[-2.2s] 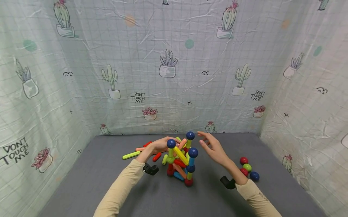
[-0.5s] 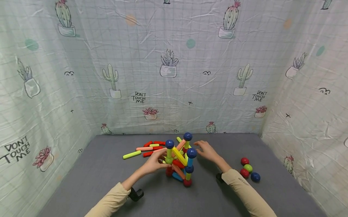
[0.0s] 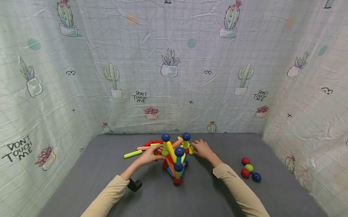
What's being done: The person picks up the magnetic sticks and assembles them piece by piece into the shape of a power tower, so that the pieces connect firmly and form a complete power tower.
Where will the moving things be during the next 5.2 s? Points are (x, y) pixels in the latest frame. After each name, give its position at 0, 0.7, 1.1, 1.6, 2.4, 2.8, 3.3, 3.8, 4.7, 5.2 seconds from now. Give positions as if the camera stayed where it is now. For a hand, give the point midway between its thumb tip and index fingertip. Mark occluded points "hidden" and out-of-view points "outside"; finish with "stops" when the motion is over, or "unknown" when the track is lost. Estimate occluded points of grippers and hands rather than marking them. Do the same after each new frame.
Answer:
magnetic stick and ball tower: (176, 159) (181, 160) (181, 160) (181, 160) (181, 160) (182, 160) (182, 160) (186, 158) stops
long lime green stick: hidden (198, 151) (203, 150) (199, 148) (189, 149) (190, 151) (188, 156) stops
red magnetic stick: (158, 156) (158, 156) (158, 156) (158, 156) (158, 156) (158, 156) (158, 156) hidden hidden (190, 146)
left hand: (165, 152) (169, 153) (168, 151) (172, 143) (186, 155) (186, 153) (179, 165) (170, 163) (161, 149) (190, 147)
right hand: (190, 149) (201, 155) (203, 153) (198, 150) (188, 153) (187, 154) (190, 150) (195, 158) (197, 145) (196, 145)

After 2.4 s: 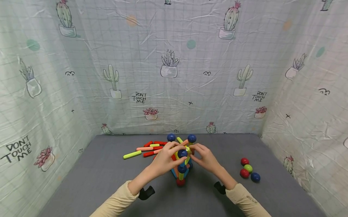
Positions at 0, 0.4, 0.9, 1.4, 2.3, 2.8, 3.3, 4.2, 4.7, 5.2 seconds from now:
long lime green stick: (189, 149) (190, 151) (188, 157) (188, 155) (190, 156) (190, 156) (190, 156) (181, 157) hidden hidden
red magnetic stick: (157, 157) (157, 157) (157, 157) hidden hidden (190, 147) (190, 147) (181, 148) (172, 143) (173, 141)
left hand: (185, 155) (186, 154) (179, 166) (170, 164) (160, 150) (189, 148) (188, 149) (168, 160) (166, 148) (164, 140)
right hand: (188, 154) (187, 154) (190, 150) (195, 159) (196, 145) (196, 146) (197, 147) (193, 163) (181, 168) (192, 174)

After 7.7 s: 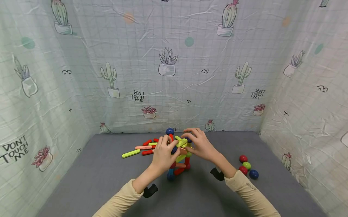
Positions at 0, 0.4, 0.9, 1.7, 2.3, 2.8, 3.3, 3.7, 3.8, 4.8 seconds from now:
magnetic stick and ball tower: (179, 157) (178, 156) (173, 155) (169, 155) stops
lime green magnetic stick: (182, 143) (181, 143) (172, 144) (162, 139) (158, 138) stops
lime green magnetic stick: (178, 138) (178, 138) hidden hidden hidden hidden (184, 140) (187, 143) (188, 142) (167, 145)
long yellow stick: (188, 145) (188, 145) (188, 145) (188, 145) (188, 145) (192, 149) (196, 152) hidden hidden hidden
left hand: (179, 146) (171, 154) (160, 155) (164, 143) (150, 138) (150, 142) (150, 144) (153, 145) (154, 145) (163, 148)
right hand: (182, 144) (188, 149) (185, 160) (167, 176) (185, 151) (181, 141) (185, 145) (189, 144) (190, 143) (168, 146)

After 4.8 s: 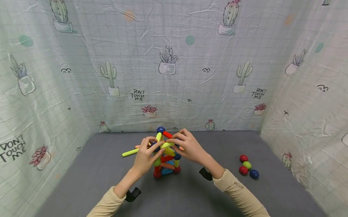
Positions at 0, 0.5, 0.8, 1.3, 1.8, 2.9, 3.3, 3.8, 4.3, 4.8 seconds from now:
magnetic stick and ball tower: (167, 154) (167, 154) (167, 154) (167, 154) (178, 155) (183, 156) stops
red magnetic stick: (168, 135) (168, 135) (168, 135) (169, 135) (183, 138) (188, 139) stops
lime green magnetic stick: (159, 137) (159, 137) (159, 137) (158, 138) (172, 138) (177, 140) stops
lime green magnetic stick: (167, 145) (168, 144) (168, 143) (167, 143) (179, 145) (185, 146) stops
short lime green stick: (154, 143) (154, 143) (154, 143) (154, 143) (154, 143) (154, 143) (155, 145) (154, 140) (179, 123) (181, 124)
long lime green stick: (130, 153) (130, 153) (130, 153) (130, 153) (130, 153) (130, 153) (130, 156) (128, 160) stops
left hand: (163, 147) (163, 147) (162, 146) (157, 160) (168, 162) (154, 145) (152, 145) (152, 141) (178, 120) (176, 121)
right hand: (168, 145) (174, 143) (174, 142) (175, 155) (187, 160) (192, 160) stops

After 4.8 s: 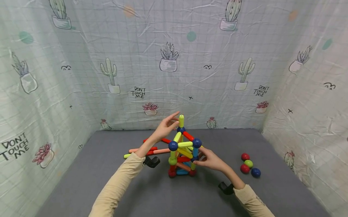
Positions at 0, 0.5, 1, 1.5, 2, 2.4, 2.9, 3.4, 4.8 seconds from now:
short red stick: (153, 149) (153, 149) (153, 148) (152, 145) (162, 139) (173, 131) (171, 135) stops
left hand: (177, 118) (151, 148) (150, 149) (151, 146) (153, 140) (173, 133) (171, 135) (152, 153) (149, 144)

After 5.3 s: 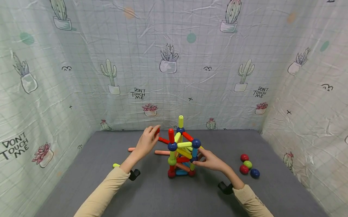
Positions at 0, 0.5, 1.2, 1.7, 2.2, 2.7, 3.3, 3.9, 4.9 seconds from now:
short red stick: (157, 131) (198, 128) (197, 134) stops
red magnetic ball: (244, 158) (244, 158) (244, 158) (244, 158) (244, 158) hidden hidden (208, 119) (181, 112)
left hand: (159, 132) (199, 127) (172, 120) (138, 149) (170, 139) (173, 138) stops
right hand: (191, 159) (192, 160) (192, 158) (194, 158) (207, 159) (234, 152) (238, 155) (203, 122) (201, 119)

